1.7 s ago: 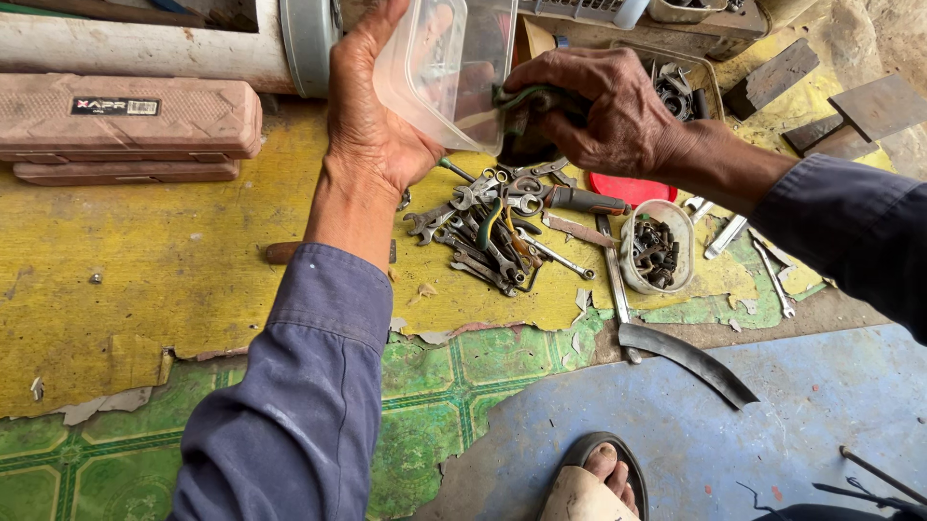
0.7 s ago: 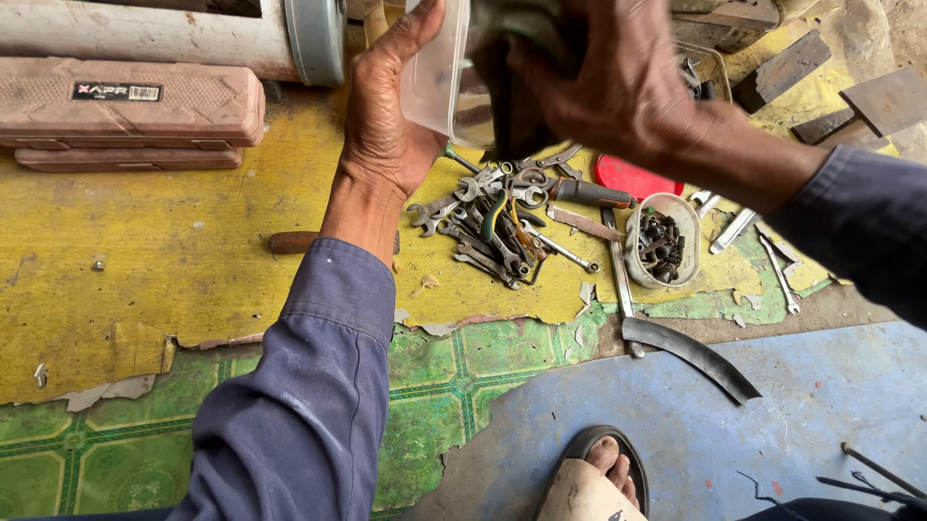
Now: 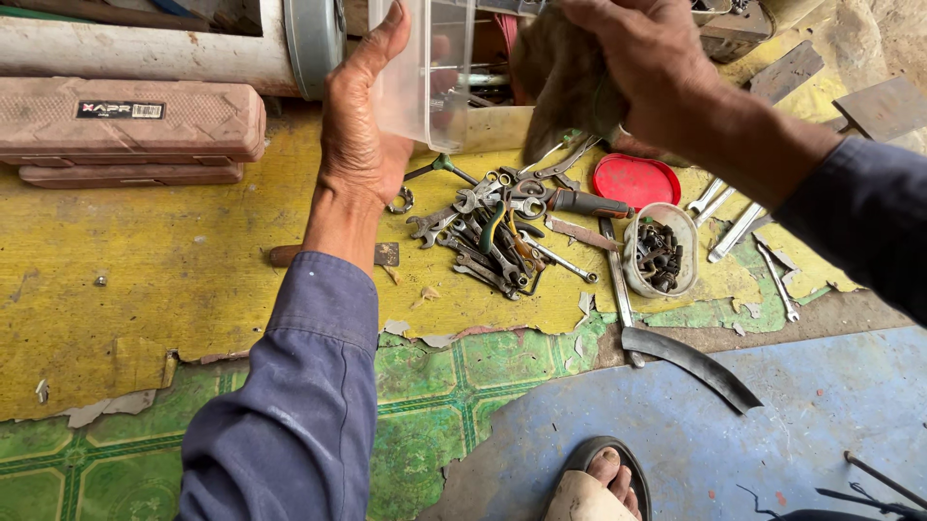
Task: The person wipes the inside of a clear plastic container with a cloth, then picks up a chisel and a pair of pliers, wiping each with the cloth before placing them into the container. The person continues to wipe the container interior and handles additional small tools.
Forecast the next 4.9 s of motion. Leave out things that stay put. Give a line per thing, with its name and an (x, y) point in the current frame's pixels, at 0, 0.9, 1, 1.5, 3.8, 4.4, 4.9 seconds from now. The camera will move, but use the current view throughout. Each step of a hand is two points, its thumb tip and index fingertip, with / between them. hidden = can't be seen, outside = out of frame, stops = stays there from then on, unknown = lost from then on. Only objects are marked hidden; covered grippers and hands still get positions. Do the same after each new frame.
clear rectangular plastic container: (426, 72) (460, 69) (448, 67) (448, 68) (540, 151) (530, 111) (511, 139)
dirty olive cloth with green trim: (565, 84) (492, 195) (468, 179) (468, 123) (546, 99) (539, 91) (529, 115)
left hand: (391, 29)/(427, 14) (412, 38)/(466, 24) (401, 34)/(458, 14) (403, 23)/(482, 35) (498, 63)/(577, 106) (454, 35)/(540, 57) (505, 54)/(469, 69)
right hand: (554, 16)/(544, 47) (449, 129)/(423, 126) (454, 110)/(430, 99) (482, 91)/(458, 82) (528, 75)/(538, 41) (527, 71)/(528, 67) (521, 102)/(535, 82)

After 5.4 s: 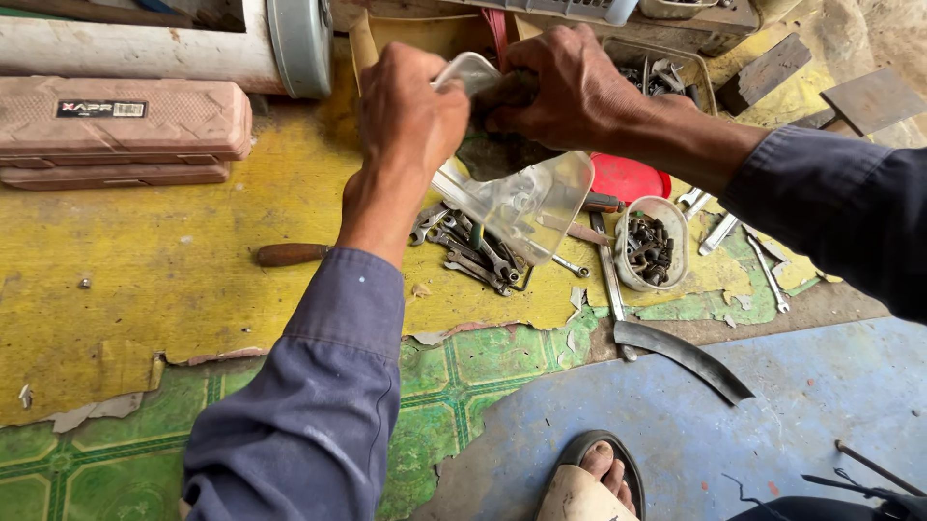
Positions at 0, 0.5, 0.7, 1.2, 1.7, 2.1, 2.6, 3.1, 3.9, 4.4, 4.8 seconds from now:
clear rectangular plastic container: (510, 166) (481, 134) (483, 182) (475, 157) (499, 168) (520, 157) (513, 169) (503, 140) (485, 118) (481, 70) (473, 58)
dirty olive cloth with green trim: (504, 127) (531, 119) (520, 136) (525, 132) (542, 143) (528, 128) (514, 150) (535, 144) (530, 119) (490, 96) (617, 40)
left hand: (452, 83)/(457, 96) (425, 95)/(429, 86) (464, 131)/(464, 118) (455, 101)/(455, 104) (484, 123)/(471, 129) (482, 99)/(464, 116) (465, 106)/(468, 121) (446, 116)/(442, 128) (423, 116)/(411, 102) (446, 103)/(416, 75) (422, 96)/(428, 88)
right hand: (495, 126)/(510, 95) (537, 114)/(549, 93) (519, 125)/(536, 99) (528, 122)/(543, 104) (524, 131)/(535, 123) (513, 122)/(519, 108) (508, 149)/(508, 134) (527, 138)/(551, 130) (538, 123)/(560, 103) (478, 112)/(476, 70) (557, 24)/(554, 23)

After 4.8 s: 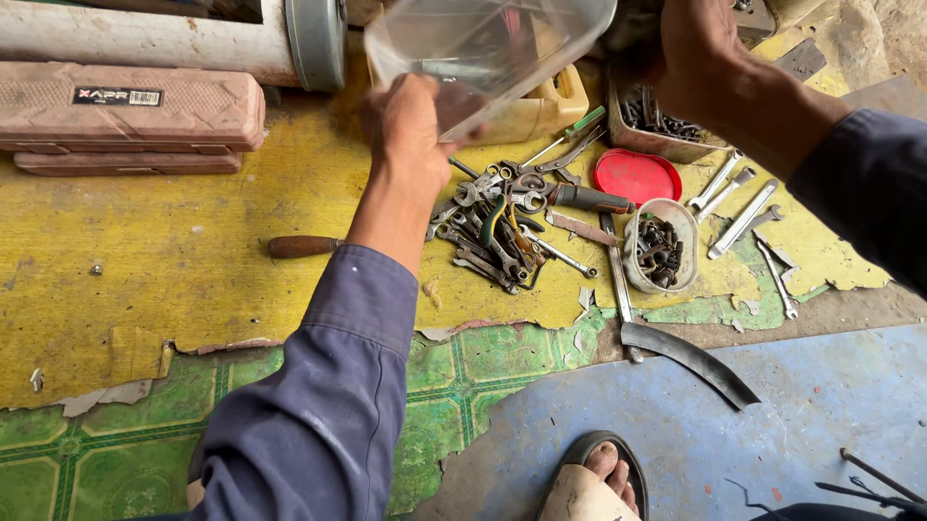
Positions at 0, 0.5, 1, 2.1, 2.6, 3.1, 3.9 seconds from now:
clear rectangular plastic container: (485, 51) (508, 77) (473, 63) (458, 81) (434, 65) (468, 94) (457, 52)
dirty olive cloth with green trim: (634, 36) (573, 57) (553, 55) (483, 73) (521, 101) (506, 82) (477, 59)
left hand: (432, 89)/(438, 80) (486, 103)/(503, 105) (478, 5)/outside (420, 18)/outside outside (429, 41)/(464, 14) (441, 42)/(461, 35)
right hand: (574, 18)/(570, 17) outside/(549, 21) (552, 4)/(543, 37) (527, 108)/(481, 26) (542, 125)/(507, 51) (514, 65)/(505, 89) (497, 111)/(483, 38)

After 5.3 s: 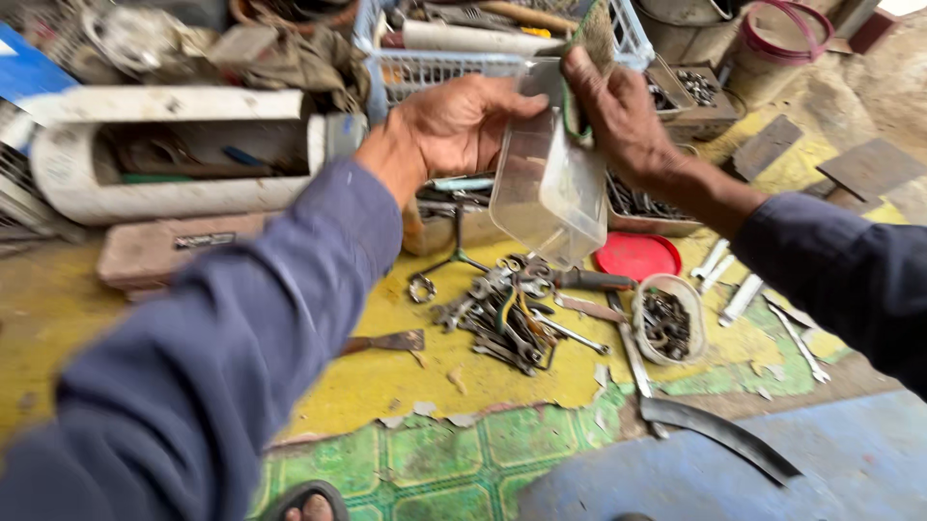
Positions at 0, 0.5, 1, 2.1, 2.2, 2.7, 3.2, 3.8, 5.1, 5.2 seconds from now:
clear rectangular plastic container: (550, 166) (504, 134) (447, 166) (443, 178) (439, 167) (416, 128) (431, 155) (418, 147) (402, 122) (402, 123)
dirty olive cloth with green trim: (587, 72) (559, 54) (439, 173) (437, 167) (424, 149) (393, 148) (429, 119) (422, 152) (413, 201) (414, 204)
left hand: (531, 98)/(555, 101) (496, 67)/(490, 119) (422, 75)/(472, 133) (431, 104)/(471, 147) (418, 92)/(465, 145) (390, 52)/(450, 111) (410, 71)/(466, 125) (417, 84)/(441, 128) (374, 51)/(422, 79) (378, 53)/(430, 87)
right hand: (572, 62)/(584, 119) (529, 65)/(526, 75) (423, 193)/(430, 156) (430, 185)/(414, 176) (426, 197)/(418, 195) (407, 189)/(390, 190) (447, 134)/(434, 138) (477, 158)/(447, 183) (452, 217)/(406, 223) (452, 216)/(414, 229)

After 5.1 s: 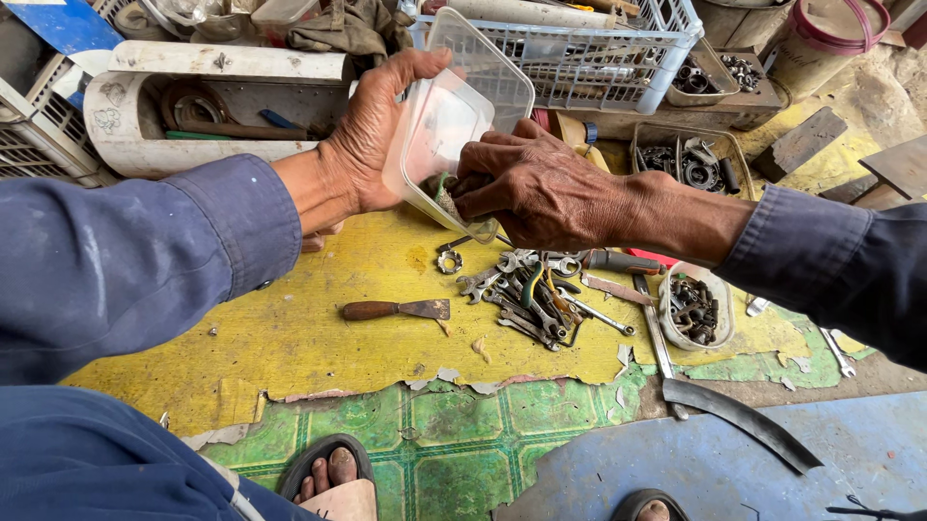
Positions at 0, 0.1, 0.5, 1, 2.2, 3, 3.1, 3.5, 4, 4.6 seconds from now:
clear rectangular plastic container: (456, 123) (457, 124) (476, 124) (465, 103) (445, 207) (497, 135) (496, 140) (432, 126) (437, 141) (453, 153)
dirty olive cloth with green trim: (463, 198) (464, 202) (459, 200) (469, 211) (474, 222) (496, 147) (495, 150) (477, 191) (440, 176) (504, 146)
left hand: (435, 57)/(476, 83) (439, 58)/(483, 90) (472, 73)/(502, 62) (458, 60)/(486, 51) (473, 62)/(475, 41) (459, 60)/(480, 82) (459, 60)/(489, 87) (395, 28)/(445, 77) (399, 49)/(455, 107) (442, 47)/(504, 116)
right hand: (500, 215)/(457, 219) (500, 213)/(463, 225) (495, 198)/(473, 216) (486, 225)/(487, 237) (447, 200)/(430, 211) (475, 153)/(474, 143) (475, 157)/(476, 148) (487, 200)/(475, 209) (446, 184)/(439, 191) (523, 129)/(493, 136)

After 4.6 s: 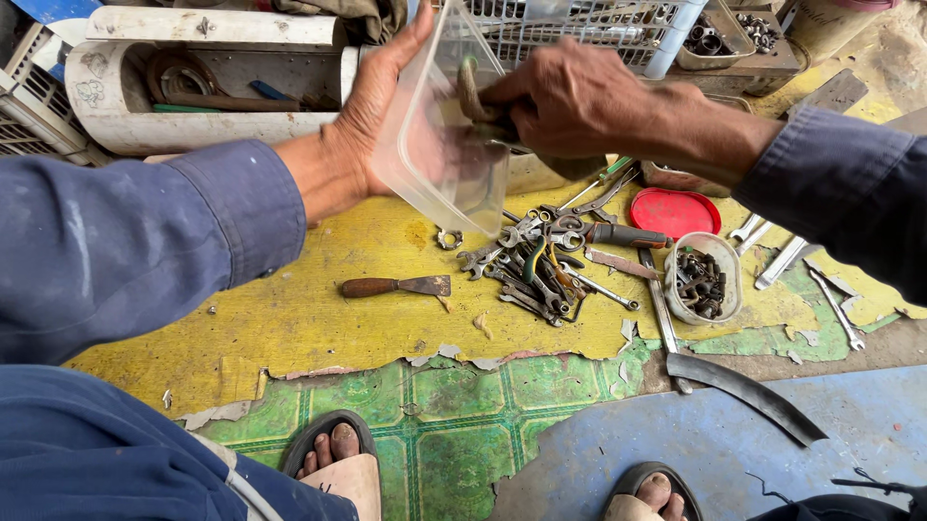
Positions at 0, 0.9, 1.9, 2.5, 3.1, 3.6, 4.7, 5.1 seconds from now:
clear rectangular plastic container: (446, 123) (428, 121) (451, 151) (423, 140) (450, 162) (472, 179) (461, 156) (433, 140)
dirty olive cloth with green trim: (500, 116) (480, 192) (497, 169) (520, 241) (514, 179) (524, 171) (495, 166) (523, 227)
left hand: (431, 4)/(500, 83) (399, 19)/(442, 89) (425, 46)/(469, 118) (393, 44)/(434, 97) (430, 58)/(470, 116) (473, 65)/(504, 129) (430, 53)/(473, 124) (393, 45)/(443, 96)
right hand: (519, 97)/(488, 106) (443, 163)/(415, 164) (506, 157)/(491, 161) (467, 216)/(453, 230) (468, 143)/(445, 151) (489, 115)/(460, 103) (502, 153)/(507, 167) (477, 197)/(473, 209)

